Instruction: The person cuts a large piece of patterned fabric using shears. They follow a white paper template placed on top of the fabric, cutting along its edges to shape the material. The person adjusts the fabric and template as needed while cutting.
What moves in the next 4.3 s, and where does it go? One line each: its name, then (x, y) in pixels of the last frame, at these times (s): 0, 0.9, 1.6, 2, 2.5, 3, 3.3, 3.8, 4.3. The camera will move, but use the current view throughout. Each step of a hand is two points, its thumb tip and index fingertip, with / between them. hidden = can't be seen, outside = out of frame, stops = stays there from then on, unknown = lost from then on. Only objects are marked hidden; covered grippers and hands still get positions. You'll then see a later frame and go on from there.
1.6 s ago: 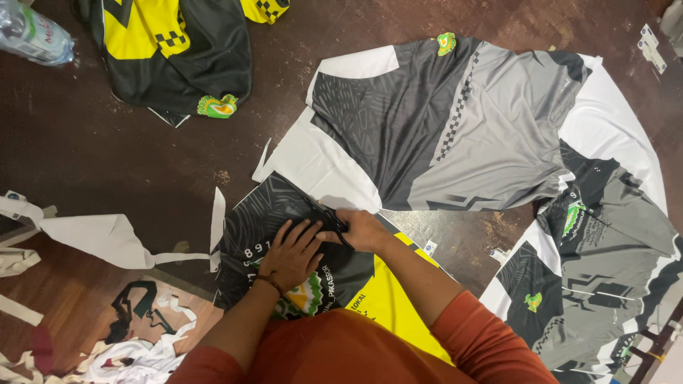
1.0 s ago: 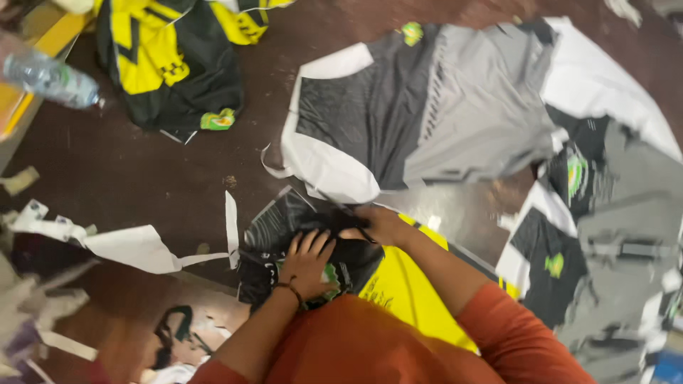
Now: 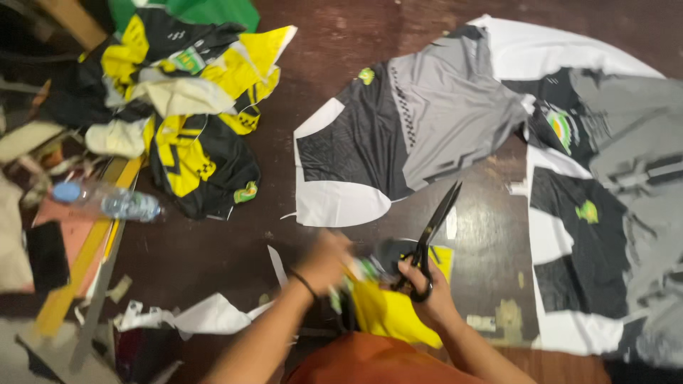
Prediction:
black tailor shears: (427, 240) (534, 290) outside outside (563, 369) (547, 295) (553, 288) (555, 287) (554, 297)
yellow and black jersey panel: (384, 299) (279, 101) (279, 101) (279, 101) (279, 101) (279, 101) (279, 101) (279, 101) hidden
large grey and black printed fabric sheet: (608, 160) (633, 184) (626, 205) (612, 232) (619, 234) (618, 220) (598, 206) (605, 203) (619, 215)
grey and black jersey front panel: (406, 123) (400, 128) (380, 159) (383, 164) (381, 183) (393, 177) (425, 196) (391, 196) (394, 135)
left hand: (340, 258)/(346, 258) (344, 218)/(344, 217) (264, 237)/(266, 236) (313, 251)/(306, 238) (301, 190)/(305, 186) (345, 162)/(343, 165) (393, 182)/(383, 194) (333, 100)/(327, 98) (371, 217)/(342, 194)
right hand: (401, 265)/(403, 270) (548, 320)/(558, 317) outside outside outside/(568, 383) (547, 318)/(559, 316) (550, 314)/(563, 313) (553, 312)/(567, 313) (545, 311)/(563, 317)

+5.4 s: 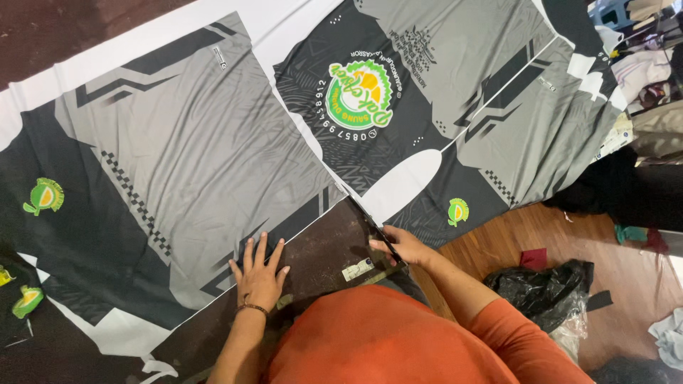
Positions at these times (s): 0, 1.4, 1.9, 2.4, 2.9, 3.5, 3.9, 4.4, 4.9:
black tailor shears: (378, 231) (372, 226) (364, 214) (354, 204) (348, 194) (414, 185) (404, 219) (360, 210) (355, 203)
left hand: (286, 269)/(283, 242) (287, 268)/(284, 241) (288, 268)/(285, 241) (288, 268)/(285, 241) (288, 267)/(285, 240) (288, 269)/(285, 241) (278, 257)/(269, 230) (214, 251)/(171, 252) (243, 243)/(220, 222)
right hand: (369, 243)/(382, 246) (365, 238)/(377, 241) (356, 229)/(370, 233) (345, 214)/(359, 220) (340, 207)/(351, 212) (410, 203)/(427, 207) (394, 233)/(406, 229) (354, 226)/(371, 231) (347, 219)/(364, 223)

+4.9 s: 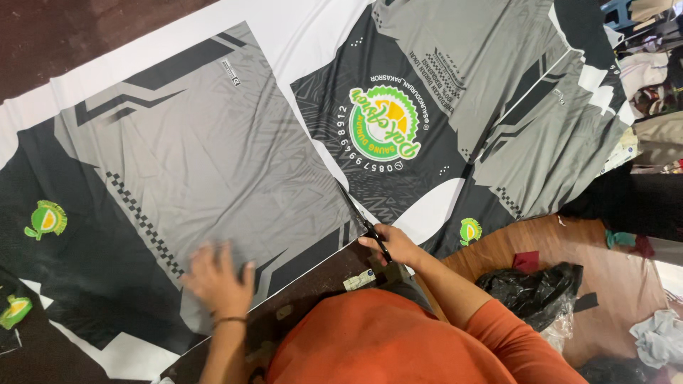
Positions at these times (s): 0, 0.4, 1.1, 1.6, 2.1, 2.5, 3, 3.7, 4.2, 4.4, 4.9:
black tailor shears: (367, 224) (359, 215) (355, 208) (349, 198) (347, 193) (342, 188) (337, 180) (329, 165) (326, 157) (323, 153) (315, 141)
left hand: (251, 263)/(226, 241) (339, 273)/(343, 245) (338, 275)/(342, 249) (271, 225)/(236, 193) (270, 231)/(232, 197) (317, 214)/(301, 181) (334, 220)/(333, 192) stops
right hand: (359, 241)/(375, 245) (352, 233)/(367, 238) (344, 222)/(359, 227) (339, 212)/(355, 218) (334, 206)/(350, 213) (328, 200)/(345, 208) (323, 192)/(339, 199) (317, 178)/(332, 188) (311, 169)/(324, 179) (309, 165)/(325, 175) (301, 148)/(313, 160)

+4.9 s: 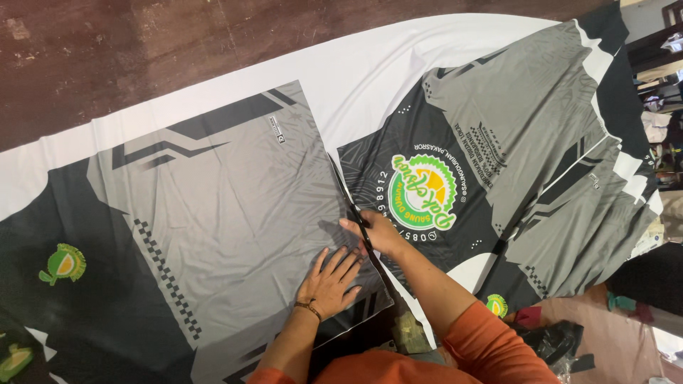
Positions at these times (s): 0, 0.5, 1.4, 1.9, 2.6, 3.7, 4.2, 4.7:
black tailor shears: (354, 211) (350, 201) (342, 189) (337, 176) (332, 164) (322, 136) (315, 120) (327, 102)
large grey and black printed fabric sheet: (507, 179) (507, 179) (507, 179) (507, 179) (507, 179) (507, 179) (507, 179) (505, 161)
right hand: (340, 220)/(348, 228) (335, 211)/(347, 221) (328, 196)/(339, 208) (321, 182)/(332, 192) (316, 169)/(329, 180) (305, 140)/(319, 153) (299, 122)/(315, 139) (308, 96)/(322, 112)

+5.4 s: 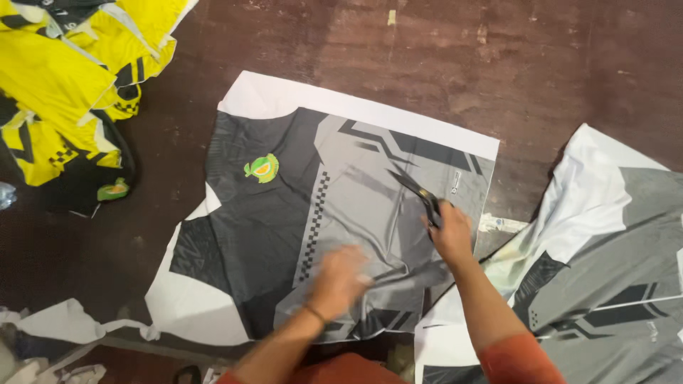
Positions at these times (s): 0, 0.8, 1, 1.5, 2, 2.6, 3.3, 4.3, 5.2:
black tailor shears: (422, 194) (429, 288) (402, 274) outside outside (445, 368) (304, 331) (319, 320) (321, 304)
grey and black jersey front panel: (326, 219) (305, 200) (320, 208) (417, 76) (409, 152) (402, 196) stops
left hand: (365, 277)/(370, 260) (176, 290)/(171, 318) (183, 279)/(177, 290) outside (169, 190)/(96, 158) (215, 260)/(194, 246) (263, 324)/(278, 299) (262, 324)/(276, 296) (264, 319)/(276, 293)
right hand: (425, 216)/(436, 207) (418, 306)/(442, 296) (410, 296)/(416, 288) outside (616, 381)/outside (441, 372)/(440, 360) (285, 350)/(297, 357) (307, 342)/(323, 347) (311, 323)/(328, 326)

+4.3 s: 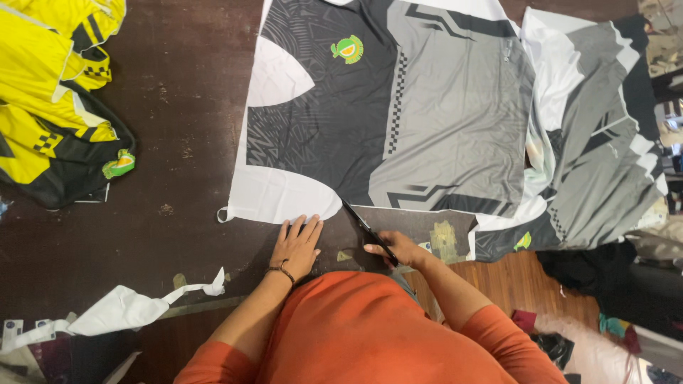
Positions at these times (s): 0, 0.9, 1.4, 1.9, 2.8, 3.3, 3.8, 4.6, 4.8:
black tailor shears: (368, 229) (366, 213) (360, 203) (350, 193) (328, 180) (314, 175) (302, 170) (360, 184) (404, 175)
left hand: (317, 252)/(320, 223) (315, 249)/(318, 223) (315, 249)/(318, 223) (315, 249)/(317, 224) (314, 250)/(317, 224) (316, 248)/(318, 223) (314, 248)/(315, 222) (264, 211)/(260, 193) (260, 225)/(256, 201)
right hand: (365, 249)/(379, 252) (365, 231)/(378, 231) (361, 221)/(375, 219) (351, 210)/(367, 206) (330, 197)/(346, 191) (320, 194)/(336, 186) (308, 187)/(323, 179) (351, 195)/(363, 186) (397, 196)/(415, 193)

